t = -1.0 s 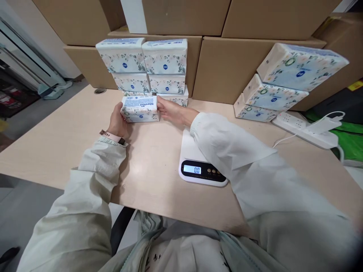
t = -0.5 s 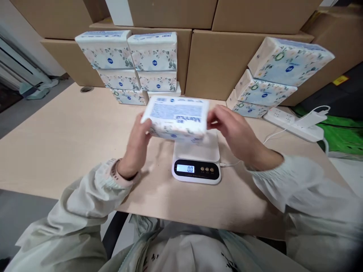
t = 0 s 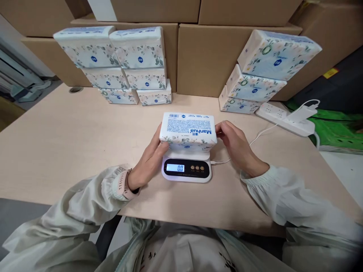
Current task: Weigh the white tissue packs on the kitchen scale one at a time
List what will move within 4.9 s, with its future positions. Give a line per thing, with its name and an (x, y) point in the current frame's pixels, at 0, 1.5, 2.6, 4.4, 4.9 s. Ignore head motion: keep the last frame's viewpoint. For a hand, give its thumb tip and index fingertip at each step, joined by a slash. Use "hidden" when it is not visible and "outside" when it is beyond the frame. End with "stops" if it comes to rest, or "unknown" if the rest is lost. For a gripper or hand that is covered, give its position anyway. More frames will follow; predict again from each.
white floral tissue pack: (188, 132) (250, 113) stops
left hand: (168, 142)/(174, 121) (141, 134)/(149, 124) (143, 136)/(152, 122) unknown
right hand: (219, 122)/(215, 134) (243, 148)/(222, 145) (241, 149)/(220, 143) unknown

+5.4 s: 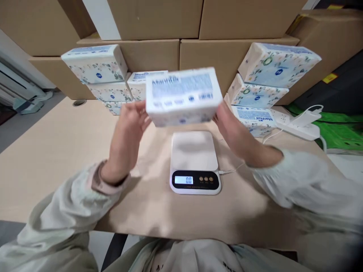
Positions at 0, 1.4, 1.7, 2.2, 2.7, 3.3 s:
white floral tissue pack: (183, 97) (200, 140) stops
left hand: (137, 98)/(149, 106) (151, 147)/(155, 145) (151, 146)/(156, 145) (148, 145)/(156, 144) (150, 145)/(157, 144) (152, 146)/(159, 145)

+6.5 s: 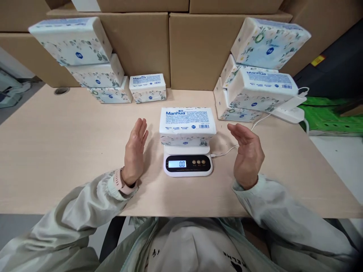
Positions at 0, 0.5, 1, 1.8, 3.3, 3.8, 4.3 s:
white floral tissue pack: (148, 88) (148, 88) (148, 88) (148, 88) (148, 88) (150, 87) (171, 93)
left hand: (132, 132)/(143, 117) (132, 132)/(144, 128) (135, 132)/(145, 129) (142, 133)/(156, 127) (125, 88)/(121, 88) (139, 84)/(137, 81) (144, 90)/(159, 88)
right hand: (247, 143)/(239, 126) (243, 146)/(229, 131) unknown

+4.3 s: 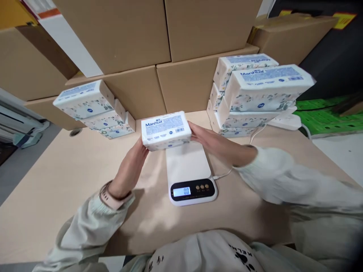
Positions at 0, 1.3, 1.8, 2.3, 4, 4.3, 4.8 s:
white floral tissue pack: (166, 131) (257, 57) stops
white floral tissue pack: (85, 100) (85, 100) (85, 100) (85, 100) (85, 100) (85, 100) (81, 90)
left hand: (143, 137)/(156, 129) (139, 167)/(144, 155) (139, 167)/(145, 155) (141, 166)/(145, 156) (48, 72)/(46, 56) unknown
right hand: (189, 126)/(176, 119) (253, 171)/(251, 146) (251, 172)/(243, 146) (242, 167)/(230, 147) unknown

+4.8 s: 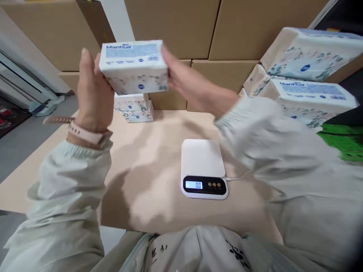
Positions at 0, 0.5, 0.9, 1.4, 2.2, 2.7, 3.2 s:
white floral tissue pack: (134, 66) (210, 151) (207, 150) stops
left hand: (90, 48)/(129, 54) (186, 161)/(188, 140) (167, 161)/(171, 144) (167, 156)/(170, 146) stops
right hand: (163, 57)/(150, 58) (241, 170)/(227, 150) (273, 163)/(258, 150) (255, 161)/(250, 158) (259, 161)/(254, 159) (262, 160)/(259, 158) (252, 162)/(253, 159)

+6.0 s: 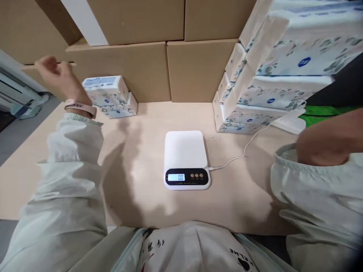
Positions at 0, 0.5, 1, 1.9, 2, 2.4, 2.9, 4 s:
white floral tissue pack: (106, 91) (132, 99) (167, 111) (191, 142) stops

